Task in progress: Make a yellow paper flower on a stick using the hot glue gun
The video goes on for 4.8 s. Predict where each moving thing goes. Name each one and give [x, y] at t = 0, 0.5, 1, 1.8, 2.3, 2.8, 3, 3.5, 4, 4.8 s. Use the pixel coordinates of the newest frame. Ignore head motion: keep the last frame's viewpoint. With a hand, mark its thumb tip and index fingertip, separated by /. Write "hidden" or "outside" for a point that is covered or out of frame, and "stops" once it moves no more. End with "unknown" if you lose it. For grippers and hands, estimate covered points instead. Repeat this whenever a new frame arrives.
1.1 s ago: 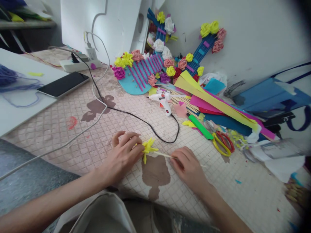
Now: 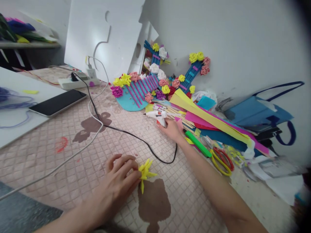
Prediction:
white hot glue gun: [158, 116] [184, 148] [175, 176] [171, 176] [172, 176] [176, 175] [176, 174] [177, 176] [184, 176] [196, 156]
left hand: [141, 175]/[142, 179] [140, 176]/[142, 177] [141, 176]/[142, 177] [140, 176]/[142, 178] [141, 174]/[143, 177] [142, 174]/[143, 177] [141, 175]/[142, 178] [142, 176]/[143, 177] [144, 172]/[144, 174] [142, 172]/[148, 158]
right hand: [159, 124]/[160, 123] [182, 161]/[179, 156] [178, 188]/[187, 190] [174, 186]/[183, 188] [175, 186]/[186, 187] [178, 186]/[187, 185] [177, 184]/[186, 186] [179, 187]/[189, 188] [185, 186]/[184, 184] [190, 166]/[185, 165]

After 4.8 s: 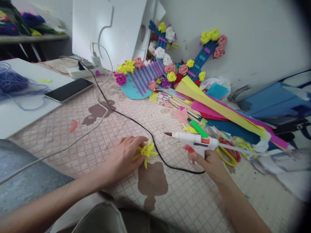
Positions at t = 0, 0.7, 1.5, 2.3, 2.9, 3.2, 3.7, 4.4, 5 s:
yellow paper flower: [147, 152] [159, 119] [155, 121] [154, 121] [154, 122] [154, 122] [154, 123] [159, 127] [161, 135]
white hot glue gun: [195, 141] [167, 107] stops
left hand: [142, 155]/[148, 143] [155, 120]/[158, 107] [152, 124]/[154, 112] [151, 124]/[153, 111] [151, 124]/[154, 111] [151, 124]/[154, 112] [151, 124]/[154, 112] [155, 129]/[159, 115] [159, 137]/[168, 124]
right hand: [190, 152]/[185, 152] [165, 114]/[166, 112] [166, 117]/[166, 113] [166, 116]/[167, 112] [167, 115]/[169, 112] [168, 116]/[168, 113] [167, 116]/[168, 111] [169, 117]/[174, 107] [162, 130]/[164, 127]

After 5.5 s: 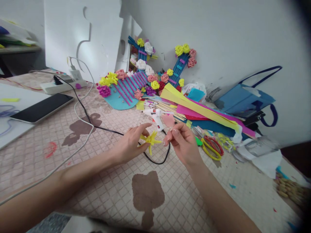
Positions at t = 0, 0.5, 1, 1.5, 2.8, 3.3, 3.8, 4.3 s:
yellow paper flower: [151, 140] [154, 147] [158, 156] [158, 154] [149, 131] [147, 132] [144, 128] [145, 131]
left hand: [148, 142]/[153, 126] [149, 149]/[157, 132] [152, 159]/[164, 139] [154, 157]/[163, 137] [145, 134]/[147, 120] [143, 134]/[146, 120] [141, 129]/[141, 117] [142, 133]/[144, 120]
right hand: [174, 129]/[174, 133] [186, 125]/[186, 128] [165, 139]/[163, 139] [183, 130]/[182, 137] [183, 133]/[180, 128] [183, 130]/[182, 123] [184, 129]/[186, 135] [181, 131]/[179, 130]

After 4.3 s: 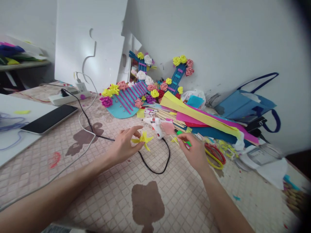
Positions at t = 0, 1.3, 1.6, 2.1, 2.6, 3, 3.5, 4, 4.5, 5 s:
yellow paper flower: [145, 140] [148, 149] stops
thin wooden stick: [185, 151] hidden [185, 151] [186, 150] [167, 155] [169, 153] [170, 159] stops
left hand: [141, 142]/[143, 129] [147, 150]/[148, 137] [148, 151]/[149, 136] [149, 149]/[148, 137] [144, 150]/[144, 144] [145, 154]/[147, 147] [144, 162]/[150, 153] [147, 160]/[148, 158] stops
right hand: [180, 139]/[178, 139] [171, 145]/[171, 146] [181, 147]/[183, 148] [183, 146]/[184, 148] [158, 157]/[160, 157] [161, 154]/[159, 150] [159, 160]/[158, 161] stops

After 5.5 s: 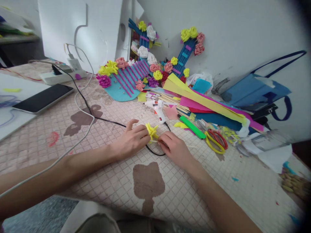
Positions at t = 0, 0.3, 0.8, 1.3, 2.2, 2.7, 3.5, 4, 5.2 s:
right hand: [160, 143]/[158, 143] [160, 142]/[157, 142] [156, 141]/[154, 142] [156, 141]/[153, 143] [153, 141]/[152, 142] [154, 142]/[153, 143] [155, 141]/[152, 142] [155, 142]/[153, 144] [153, 142]/[149, 142]

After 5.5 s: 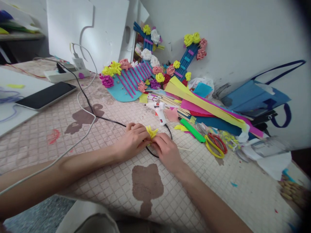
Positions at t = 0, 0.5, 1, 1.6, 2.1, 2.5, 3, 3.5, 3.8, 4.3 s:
right hand: [153, 143]/[150, 144] [155, 142]/[151, 144] [156, 142]/[152, 144] [156, 143]/[153, 143] [156, 143]/[152, 143] [154, 143]/[152, 145] [153, 144]/[153, 142] [153, 146]/[154, 152] [150, 150]/[152, 152] [154, 143]/[154, 146]

